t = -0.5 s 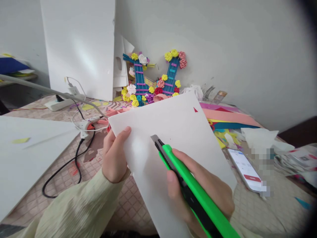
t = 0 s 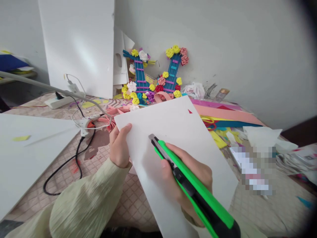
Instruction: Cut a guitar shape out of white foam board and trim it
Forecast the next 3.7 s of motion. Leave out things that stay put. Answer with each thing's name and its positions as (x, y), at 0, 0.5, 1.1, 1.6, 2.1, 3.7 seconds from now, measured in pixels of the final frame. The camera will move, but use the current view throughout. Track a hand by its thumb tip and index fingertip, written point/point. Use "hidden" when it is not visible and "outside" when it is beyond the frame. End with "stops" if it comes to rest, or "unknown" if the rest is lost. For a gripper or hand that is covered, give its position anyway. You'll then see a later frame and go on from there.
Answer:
green utility knife: (188, 182) (181, 188) (184, 193) (190, 196) (197, 200) (248, 179)
white foam board with red triangle: (171, 159) (170, 161) (169, 162) (171, 161) (172, 162) (175, 167)
left hand: (132, 124)/(131, 122) (132, 126)/(131, 123) (132, 126)/(131, 124) (131, 126)/(131, 124) (132, 126)/(132, 124) (137, 144)/(130, 134)
right hand: (167, 163)/(167, 147) (163, 170)/(165, 153) (166, 177)/(165, 159) (171, 182)/(165, 164) (177, 185)/(168, 169) (226, 166)/(239, 158)

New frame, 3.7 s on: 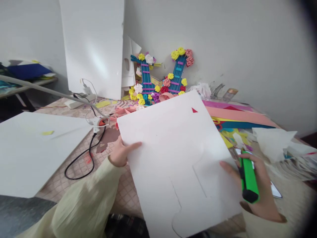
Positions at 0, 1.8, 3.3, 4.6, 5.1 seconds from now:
green utility knife: (248, 177) hidden (165, 158) (165, 169) (191, 169)
white foam board with red triangle: (176, 162) (172, 159) (169, 159) (169, 157) (165, 158)

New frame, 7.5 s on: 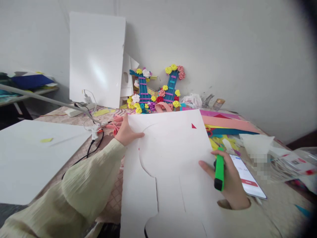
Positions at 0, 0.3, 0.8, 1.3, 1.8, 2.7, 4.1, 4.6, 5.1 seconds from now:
green utility knife: (219, 171) (219, 170) (211, 166) (201, 165) (195, 161) (184, 152) (204, 142) (199, 164) (195, 169)
white foam board with red triangle: (168, 172) (168, 171) (166, 175) (160, 179) (158, 181) (158, 185) (158, 188) stops
left hand: (144, 134)/(127, 113) (144, 134)/(128, 113) (154, 134)/(151, 122) (163, 136)/(163, 117) (160, 137)/(165, 116) (167, 143)/(167, 118) (169, 145)/(169, 120) stops
right hand: (202, 162)/(212, 155) (202, 162)/(212, 155) (197, 161)/(203, 151) (188, 163)/(192, 152) (184, 161)/(189, 151) (179, 156)/(184, 144) (191, 139)/(193, 132) (186, 156)/(183, 150) (184, 160)/(180, 154)

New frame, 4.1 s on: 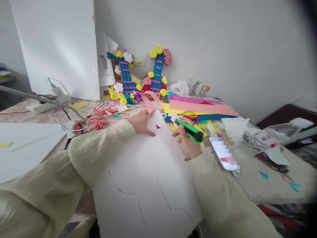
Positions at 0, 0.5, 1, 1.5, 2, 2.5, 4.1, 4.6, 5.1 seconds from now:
green utility knife: (189, 130) (184, 151) (181, 156) (182, 158) (185, 166) (180, 147) (211, 128) (233, 161) (201, 136)
white foam board with red triangle: (146, 180) (146, 179) (146, 180) (147, 180) (148, 182) (147, 181) (122, 132) (107, 91) (154, 109)
left hand: (155, 136)/(155, 110) (155, 137)/(155, 110) (155, 137)/(155, 111) (155, 138)/(156, 111) (157, 139)/(158, 112) (156, 138)/(155, 112) (106, 139)/(104, 129) (112, 98)/(114, 95) (168, 124)/(163, 118)
right hand: (177, 128)/(179, 121) (172, 145)/(169, 140) (171, 150)/(166, 144) (172, 152)/(167, 146) (176, 158)/(169, 153) (173, 144)/(178, 137) (202, 131)/(214, 117) (214, 155)/(222, 146) (189, 123)/(195, 116)

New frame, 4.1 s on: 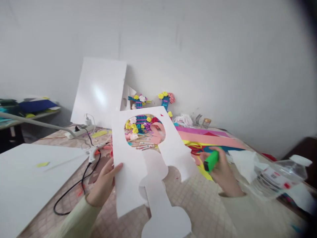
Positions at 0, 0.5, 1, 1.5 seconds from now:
green utility knife: (212, 161) (239, 198) (202, 168) (232, 146)
white foam board with red triangle: (136, 159) (128, 125) (162, 141) (179, 122)
left hand: (125, 164)/(123, 155) (130, 130)/(132, 127) (173, 154)/(169, 148) (141, 143)/(139, 138)
right hand: (204, 162)/(213, 150) (219, 188)/(227, 181) (190, 154)/(196, 148) (219, 136)/(228, 132)

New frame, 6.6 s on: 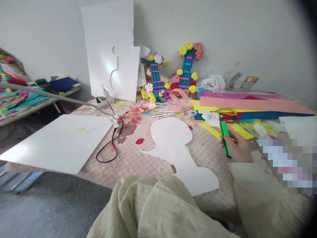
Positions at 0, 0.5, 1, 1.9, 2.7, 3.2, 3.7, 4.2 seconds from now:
green utility knife: (225, 138) (230, 141) (281, 161) (223, 109) (199, 132) (199, 132) (201, 131) (198, 132)
white foam guitar cutout: (180, 153) (180, 153) (182, 135) (186, 104) (172, 112) (175, 116) stops
right hand: (224, 136)/(223, 132) (221, 138)/(220, 138) (272, 154)/(266, 148) (220, 104)/(219, 107) (199, 126)/(199, 136) (199, 127)/(199, 138) (200, 127)/(200, 137) (198, 129)/(199, 138)

